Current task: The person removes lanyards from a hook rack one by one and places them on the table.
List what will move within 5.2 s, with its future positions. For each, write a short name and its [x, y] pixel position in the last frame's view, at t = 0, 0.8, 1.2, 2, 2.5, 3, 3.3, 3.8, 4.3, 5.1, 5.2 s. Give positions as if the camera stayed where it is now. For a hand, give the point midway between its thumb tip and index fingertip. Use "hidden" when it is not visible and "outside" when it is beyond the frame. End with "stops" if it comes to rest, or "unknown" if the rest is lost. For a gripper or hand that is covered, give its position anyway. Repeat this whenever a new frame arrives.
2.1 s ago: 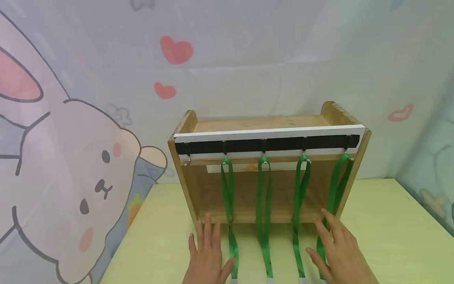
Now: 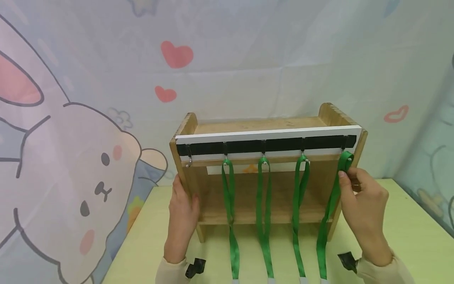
green lanyard with white clip: [329, 211] [331, 222] [328, 227] [325, 239] [322, 242] [323, 246] stops
right hand: [334, 171] [332, 185] [328, 194] [318, 220] [310, 227] [312, 233] [311, 235] [308, 237] [316, 233] [314, 214] [314, 209]

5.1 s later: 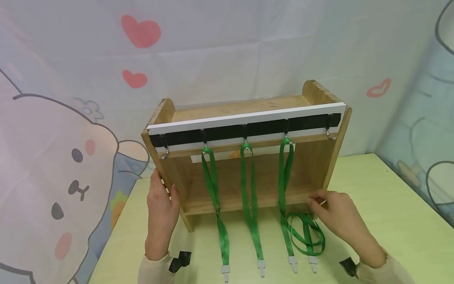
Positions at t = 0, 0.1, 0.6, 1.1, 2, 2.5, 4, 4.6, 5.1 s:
green lanyard with white clip: [282, 201] [282, 201] [282, 201] [282, 203] [284, 204] [281, 208] [282, 240] [282, 243] [279, 245]
right hand: [301, 197] [300, 192] [294, 169] [279, 159] [281, 159] [279, 171] [277, 216] [273, 222] [273, 222]

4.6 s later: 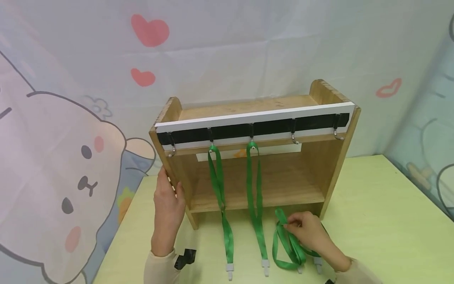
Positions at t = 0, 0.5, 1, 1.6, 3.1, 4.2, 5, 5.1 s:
green lanyard with white clip: [287, 243] [283, 245] [275, 254] stops
green lanyard with white clip: [255, 204] [255, 204] [255, 204] [255, 204] [251, 205] [249, 211] [250, 224] [250, 228]
right hand: [278, 222] [278, 222] [280, 221] [276, 204] [246, 162] [250, 172] [248, 201] [248, 206]

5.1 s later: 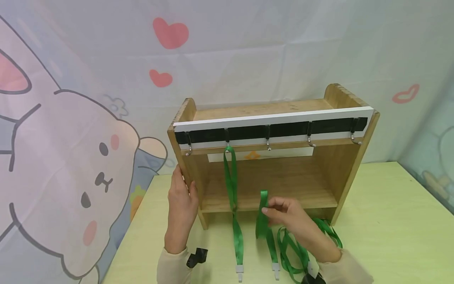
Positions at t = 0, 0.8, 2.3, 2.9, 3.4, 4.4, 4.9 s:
green lanyard with white clip: [263, 229] [262, 239] [242, 246] stops
right hand: [261, 208] [255, 221] [256, 220] [242, 193] [242, 173] [225, 165] [226, 167]

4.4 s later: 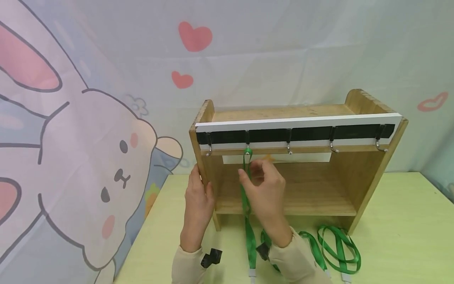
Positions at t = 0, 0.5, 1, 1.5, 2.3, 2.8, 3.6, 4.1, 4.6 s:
green lanyard with white clip: [247, 213] [247, 213] [250, 215] [249, 220] [244, 235] [244, 241] [243, 249] [242, 253] [242, 254]
right hand: [242, 167] [244, 169] [247, 174] [246, 184] [243, 208] [240, 216] [239, 230] [239, 235] [241, 237]

